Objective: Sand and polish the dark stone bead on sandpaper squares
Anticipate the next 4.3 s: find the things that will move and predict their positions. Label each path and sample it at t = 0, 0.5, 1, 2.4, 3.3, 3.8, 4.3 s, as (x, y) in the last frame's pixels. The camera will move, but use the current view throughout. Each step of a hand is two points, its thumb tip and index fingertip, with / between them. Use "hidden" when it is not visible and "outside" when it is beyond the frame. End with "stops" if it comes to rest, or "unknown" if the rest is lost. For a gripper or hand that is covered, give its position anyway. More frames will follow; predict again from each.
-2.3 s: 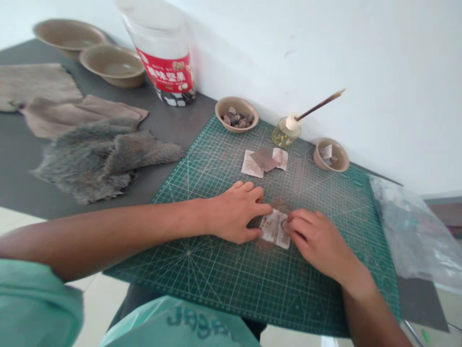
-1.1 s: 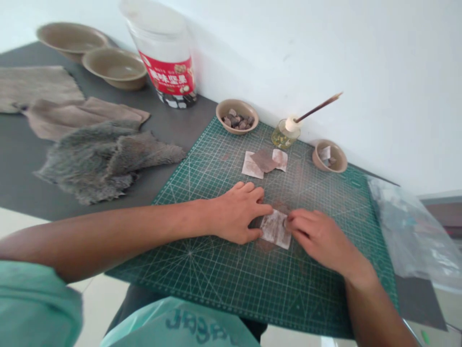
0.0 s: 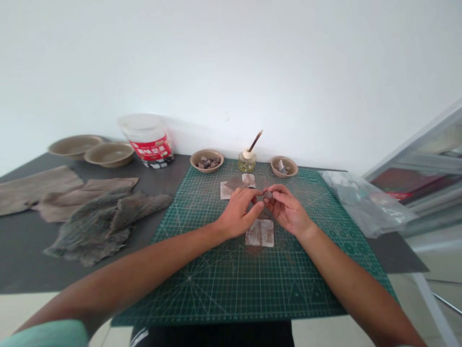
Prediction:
dark stone bead: (268, 196) (267, 202) (264, 203) (271, 207) (268, 208) (271, 207) (267, 212)
left hand: (262, 205)/(264, 199) (264, 210)/(261, 206) (263, 209)/(260, 207) (269, 214)/(272, 203) (270, 213)/(269, 208) (268, 212)/(271, 203) (270, 219)/(273, 209)
right hand: (273, 195)/(272, 192) (271, 206)/(268, 197) (269, 206)/(266, 197) (275, 208)/(275, 205) (269, 205)/(266, 213) (280, 198)/(265, 212) (271, 205)/(260, 213)

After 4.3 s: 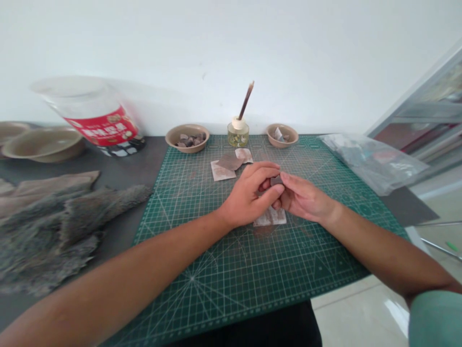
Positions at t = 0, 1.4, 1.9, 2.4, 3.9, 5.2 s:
dark stone bead: (276, 181) (279, 176) (281, 174) (282, 175) (261, 202) (257, 205)
left hand: (281, 189)/(283, 178) (268, 181)/(283, 173) (262, 183)/(283, 177) (264, 185)/(282, 181) (252, 222)/(253, 210) (252, 225)/(250, 208)
right hand: (280, 173)/(267, 186) (278, 181)/(272, 168) (281, 178)/(274, 167) (283, 180)/(274, 169) (265, 208)/(266, 211) (264, 209)/(264, 213)

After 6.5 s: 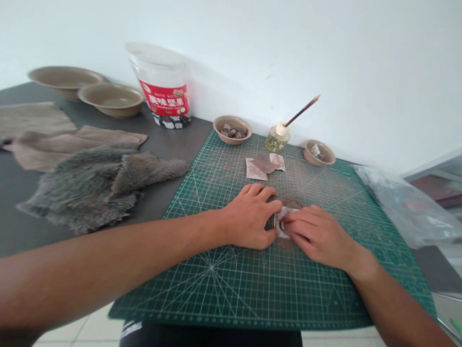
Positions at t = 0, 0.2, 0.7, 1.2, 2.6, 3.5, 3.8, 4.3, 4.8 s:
dark stone bead: (283, 225) (292, 214) (285, 211) (291, 230) (285, 211) (282, 225) (283, 223) (294, 224) (292, 208)

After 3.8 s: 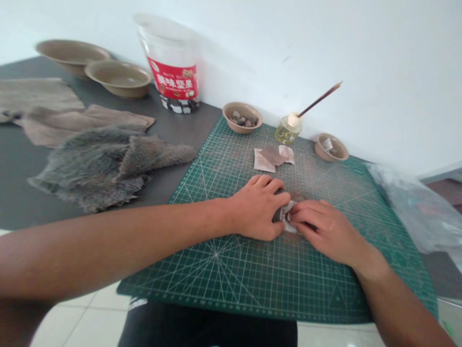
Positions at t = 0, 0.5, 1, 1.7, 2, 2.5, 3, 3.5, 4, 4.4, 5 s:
dark stone bead: (289, 218) (300, 220) (300, 203) (297, 208) (286, 214) (299, 211) (290, 211) (298, 214) (289, 209) (299, 203) (297, 203)

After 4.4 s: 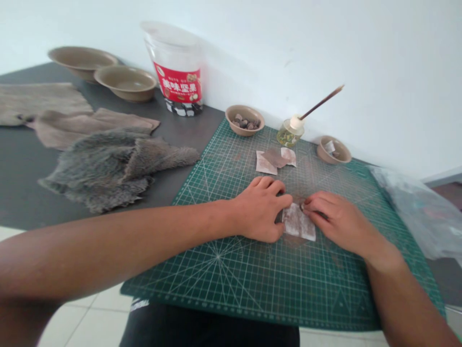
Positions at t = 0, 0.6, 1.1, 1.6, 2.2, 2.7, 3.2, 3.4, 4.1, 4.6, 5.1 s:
dark stone bead: (303, 207) (301, 208) (292, 232) (302, 214) (306, 210) (294, 215) (299, 232) (304, 208) (297, 233) (304, 206) (294, 220)
right hand: (305, 219)/(303, 222) (305, 219)/(302, 223) (301, 228)/(300, 236) (303, 223)/(303, 230) (306, 220)/(305, 226) (305, 220)/(304, 226) (304, 229)/(302, 237) (307, 220)/(304, 227) (303, 229)/(302, 237) (306, 219)/(304, 225) (306, 223)/(304, 229)

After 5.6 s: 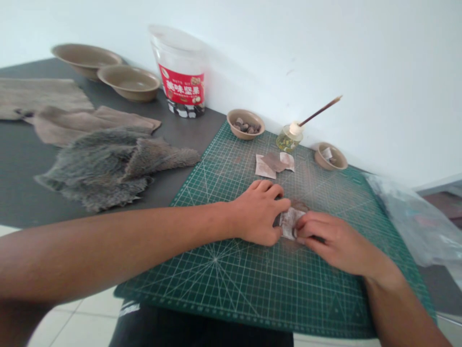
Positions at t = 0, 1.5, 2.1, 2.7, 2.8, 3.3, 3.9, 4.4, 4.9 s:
dark stone bead: (296, 232) (296, 228) (344, 213) (352, 203) (351, 202) (328, 180) (340, 191) (313, 209) (324, 221)
left hand: (279, 228)/(282, 211) (278, 227)/(281, 211) (278, 227)/(287, 211) (280, 226)/(287, 210) (280, 225)/(287, 211) (279, 224)/(287, 210) (279, 225)/(287, 210) (317, 218)/(318, 195) (312, 207)/(322, 211)
right hand: (299, 229)/(298, 236) (301, 225)/(301, 233) (354, 217)/(350, 204) (360, 205)/(357, 200) (359, 205)/(352, 196) (333, 183)/(334, 177) (348, 193)/(344, 185) (328, 213)/(317, 201) (336, 222)/(323, 215)

